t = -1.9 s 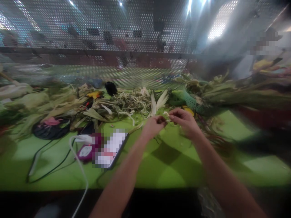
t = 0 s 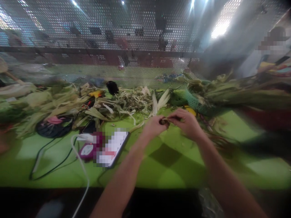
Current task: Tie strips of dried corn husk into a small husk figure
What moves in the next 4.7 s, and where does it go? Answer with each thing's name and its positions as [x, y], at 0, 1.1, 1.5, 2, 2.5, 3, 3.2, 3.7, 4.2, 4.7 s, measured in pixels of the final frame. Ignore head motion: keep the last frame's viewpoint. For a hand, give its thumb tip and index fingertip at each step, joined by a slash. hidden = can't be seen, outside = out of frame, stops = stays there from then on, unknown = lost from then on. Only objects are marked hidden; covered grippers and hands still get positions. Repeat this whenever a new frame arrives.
small knotted bundle of corn husk strips: [165, 121] [166, 122] [165, 122] [166, 123] [165, 121] [163, 120] [162, 117] [160, 117] [161, 116] [163, 117]
left hand: [167, 124]/[163, 126] [166, 125]/[162, 127] [166, 127]/[162, 128] [166, 128]/[165, 129] [166, 127]/[163, 128] [168, 125]/[162, 126] [167, 120]/[162, 122] [162, 113]/[159, 116] [164, 115]/[160, 116] [166, 118]/[162, 119]
right hand: [169, 119]/[167, 119] [170, 120]/[172, 123] [170, 119]/[172, 122] [170, 123]/[171, 125] [169, 121]/[168, 122] [168, 120]/[165, 121] [169, 118]/[166, 117] [160, 126]/[160, 128] [164, 118]/[165, 118] [166, 116]/[167, 117]

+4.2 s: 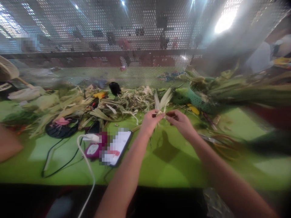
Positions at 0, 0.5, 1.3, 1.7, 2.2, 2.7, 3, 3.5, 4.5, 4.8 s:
small knotted bundle of corn husk strips: [163, 115] [165, 116] [165, 120] [172, 122] [169, 117] [164, 116] [162, 116] [164, 115] [170, 115] [172, 116]
left hand: [166, 114]/[162, 115] [168, 117]/[164, 118] [171, 124]/[170, 123] [176, 129]/[173, 130] [170, 116]/[167, 121] [164, 111]/[161, 111] [163, 111]/[162, 112] [164, 112]/[164, 112] [172, 117]/[171, 119] [174, 119]/[171, 121]
right hand: [166, 118]/[167, 117] [168, 115]/[169, 117] [169, 117]/[169, 115] [172, 115]/[174, 115] [171, 113]/[175, 117] [166, 118]/[169, 121] [164, 123]/[167, 127] [168, 116]/[168, 114] [172, 113]/[175, 116] [174, 111]/[178, 114]

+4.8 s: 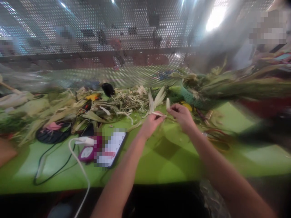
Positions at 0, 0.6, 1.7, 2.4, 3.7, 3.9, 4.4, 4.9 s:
small knotted bundle of corn husk strips: [165, 114] [165, 118] [162, 113] [160, 112] [165, 116] [166, 117] [159, 114] [160, 114]
left hand: [167, 117]/[165, 119] [170, 122]/[169, 124] [163, 112]/[158, 119] [160, 111]/[159, 114] [168, 120]/[169, 119] [169, 121]/[170, 121] [159, 113]/[161, 117] [160, 114]/[160, 118]
right hand: [167, 109]/[171, 111] [166, 114]/[167, 115] [167, 111]/[169, 113] [162, 115]/[164, 116] [166, 112]/[169, 113] [166, 112]/[170, 114] [169, 109]/[169, 104] [163, 115]/[161, 113]

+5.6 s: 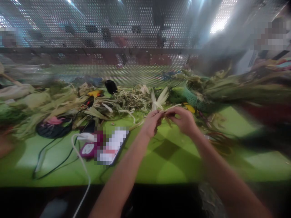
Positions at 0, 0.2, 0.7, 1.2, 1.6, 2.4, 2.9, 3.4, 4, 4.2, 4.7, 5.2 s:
small knotted bundle of corn husk strips: [164, 113] [163, 113] [163, 112] [165, 112] [163, 111] [167, 114] [168, 115] [168, 111] [170, 112] [169, 113] [165, 117] [164, 118]
left hand: [167, 112]/[163, 115] [165, 111]/[161, 115] [166, 114]/[167, 113] [167, 113]/[167, 112] [162, 112]/[161, 116] [170, 118]/[171, 118] [172, 120]/[171, 120] [169, 115]/[168, 117] [171, 117]/[169, 119] [170, 116]/[167, 118] [167, 120]/[164, 122] [167, 121]/[164, 123]
right hand: [169, 116]/[165, 114] [169, 117]/[164, 116] [166, 113]/[169, 115] [167, 111]/[168, 116] [168, 112]/[170, 111] [167, 113]/[172, 111] [168, 115]/[170, 110] [172, 109]/[174, 110] [173, 109]/[174, 109] [173, 110]/[173, 109] [168, 117]/[168, 117] [168, 117]/[167, 118]

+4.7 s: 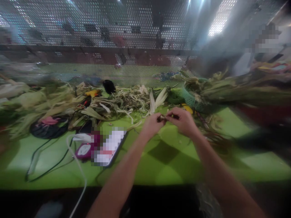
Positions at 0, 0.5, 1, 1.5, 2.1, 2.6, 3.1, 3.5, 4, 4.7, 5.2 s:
small knotted bundle of corn husk strips: [163, 117] [162, 119] [164, 121] [162, 116] [154, 118] [156, 119] [154, 120] [156, 119] [159, 118] [165, 115] [165, 116]
left hand: [165, 120]/[162, 123] [165, 122]/[162, 124] [165, 123]/[165, 124] [168, 118]/[164, 122] [157, 110]/[154, 112] [157, 109]/[154, 112] [154, 109]/[152, 112] [158, 110]/[154, 113] [162, 111]/[157, 115] [167, 116]/[165, 116] [168, 122]/[167, 121]
right hand: [166, 117]/[166, 118] [166, 118]/[165, 119] [165, 119]/[161, 117] [167, 114]/[164, 113] [158, 121]/[156, 119] [158, 121]/[158, 121] [157, 126]/[158, 127] [162, 117]/[163, 116] [163, 117]/[164, 118] [167, 113]/[170, 114] [168, 113]/[169, 107]

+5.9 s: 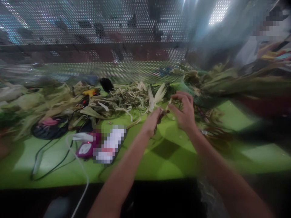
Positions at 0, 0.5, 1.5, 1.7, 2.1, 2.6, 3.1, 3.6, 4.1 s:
small knotted bundle of corn husk strips: [165, 111] [158, 113] [155, 113] [157, 112] [160, 112] [163, 112] [164, 109] [163, 109] [161, 111]
left hand: [162, 109]/[165, 114] [159, 108]/[159, 105] [154, 105]/[155, 109] [156, 105]/[157, 109] [160, 109]/[157, 113] [165, 113]/[163, 115] [163, 110]/[165, 112] [160, 107]/[163, 107] [161, 110]/[162, 110]
right hand: [170, 105]/[171, 103] [158, 115]/[161, 116] [161, 117]/[161, 116] [161, 112]/[161, 109] [164, 112]/[165, 113] [165, 109]/[166, 111] [168, 105]/[168, 106] [161, 109]/[166, 113] [162, 113]/[165, 114]

